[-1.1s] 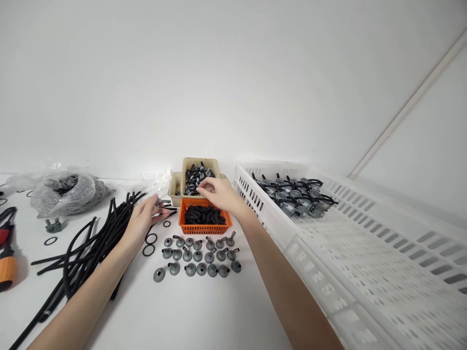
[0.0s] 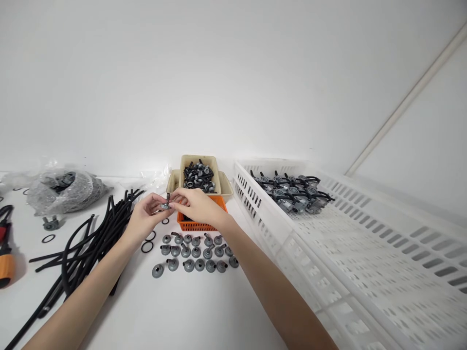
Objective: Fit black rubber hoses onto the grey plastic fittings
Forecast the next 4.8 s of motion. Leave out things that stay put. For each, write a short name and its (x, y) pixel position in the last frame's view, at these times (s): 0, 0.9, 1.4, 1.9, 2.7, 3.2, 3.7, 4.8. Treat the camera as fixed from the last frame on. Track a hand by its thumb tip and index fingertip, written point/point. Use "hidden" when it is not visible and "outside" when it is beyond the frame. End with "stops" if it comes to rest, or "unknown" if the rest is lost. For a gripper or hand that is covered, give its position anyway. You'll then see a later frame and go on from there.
grey plastic fitting with black hose: (166, 205) (169, 204) (159, 212) (157, 226) (160, 234) hidden hidden hidden
left hand: (175, 209)/(166, 204) (175, 210)/(168, 204) (169, 216)/(164, 210) (163, 235)/(165, 225) (164, 240)/(168, 229) (172, 240)/(168, 240) (170, 236)/(171, 237) (174, 237)/(172, 226)
right hand: (171, 204)/(168, 202) (173, 207)/(172, 209) (175, 207)/(174, 209) (178, 207)/(177, 210) (179, 208)/(178, 211) (187, 197)/(185, 198) (208, 192)/(202, 194) (202, 195)/(199, 188)

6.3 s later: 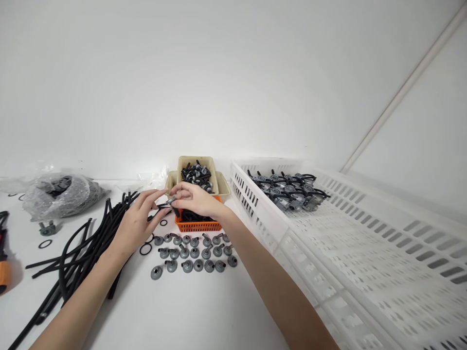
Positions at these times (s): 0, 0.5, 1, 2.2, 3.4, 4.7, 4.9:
grey plastic fitting with black hose: (171, 199) (163, 205) (161, 207) (156, 210) hidden (154, 212) (154, 211)
left hand: (166, 210)/(168, 192) (165, 210)/(167, 199) (160, 209)/(164, 200) (159, 198)/(166, 211) (152, 199)/(162, 201) (159, 202)/(163, 208) (159, 202)/(164, 206)
right hand: (173, 202)/(171, 195) (165, 200)/(171, 208) (158, 203)/(162, 217) (156, 207)/(160, 216) (150, 200)/(153, 212) (149, 205)/(159, 216) (149, 206)/(157, 215)

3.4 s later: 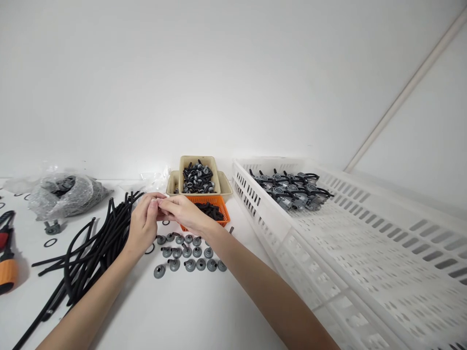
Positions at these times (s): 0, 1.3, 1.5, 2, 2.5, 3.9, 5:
grey plastic fitting with black hose: hidden (156, 211) (156, 211) (155, 212) (155, 212) (160, 208) (147, 206)
left hand: (154, 199)/(164, 201) (160, 202)/(165, 208) (161, 201)/(166, 206) (160, 202)/(166, 207) (160, 204)/(164, 210) (169, 206)/(167, 204) (144, 199)/(149, 208)
right hand: (152, 200)/(155, 212) (151, 205)/(161, 216) (151, 206)/(159, 215) (155, 209)/(158, 214) (155, 213)/(160, 216) (159, 196)/(162, 208) (149, 207)/(152, 219)

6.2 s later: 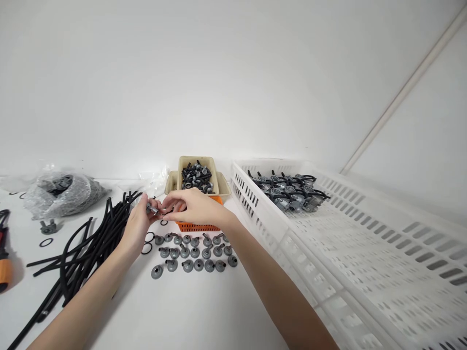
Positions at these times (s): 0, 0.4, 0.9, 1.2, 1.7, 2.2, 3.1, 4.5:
grey plastic fitting with black hose: (152, 209) (155, 214) (154, 215) (152, 238) (155, 248) (155, 253) stops
left hand: (149, 191)/(154, 208) (157, 195)/(164, 208) (155, 193)/(161, 208) (133, 189)/(143, 204) (135, 192)/(142, 203) (142, 193)/(145, 205) (146, 195)/(147, 206) (156, 195)/(155, 197)
right hand: (164, 218)/(161, 211) (166, 218)/(157, 217) (160, 215)/(157, 219) (155, 235)/(154, 234) (154, 252)/(152, 249) (182, 199)/(181, 200) (207, 193)/(209, 197) (165, 190)/(166, 193)

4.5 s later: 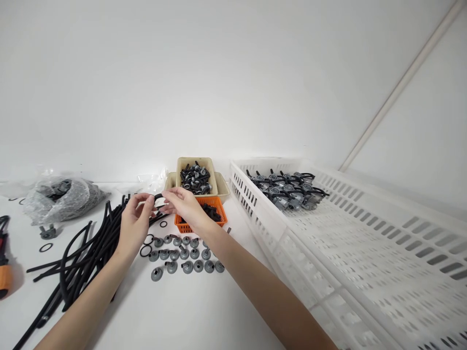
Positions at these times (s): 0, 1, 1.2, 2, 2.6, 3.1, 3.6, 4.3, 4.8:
grey plastic fitting with black hose: (155, 199) (154, 201) (153, 202) (151, 209) (150, 211) (149, 212) (146, 215) (144, 209) (148, 210)
left hand: (153, 197)/(153, 199) (160, 201)/(158, 198) (159, 203)/(156, 201) (151, 206)/(158, 212) (153, 208)/(156, 215) (154, 209)/(155, 215) (150, 207)/(148, 215) (144, 197)/(150, 204) (150, 195)/(151, 207)
right hand: (163, 192)/(164, 194) (159, 193)/(156, 204) (156, 194)/(155, 207) (147, 209)/(151, 217) (147, 215)/(145, 223) (145, 215)/(147, 225) (149, 212)/(148, 221) (189, 178)/(190, 184) (171, 197)/(174, 201)

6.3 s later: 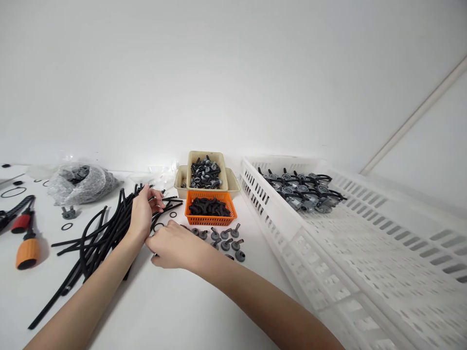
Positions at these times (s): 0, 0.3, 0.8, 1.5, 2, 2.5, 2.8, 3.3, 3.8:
grey plastic fitting with black hose: (159, 244) (158, 256) stops
left hand: (150, 184)/(158, 199) (148, 185)/(157, 199) (150, 185)/(158, 200) (155, 186)/(160, 202) (159, 188)/(162, 204) stops
right hand: (155, 255)/(157, 251) (157, 265)/(159, 251) (169, 252)/(167, 247) (208, 189)/(212, 193) (219, 194)/(215, 194) (209, 186)/(207, 190) (207, 189)/(210, 190) (207, 189)/(214, 184) (205, 188)/(215, 186)

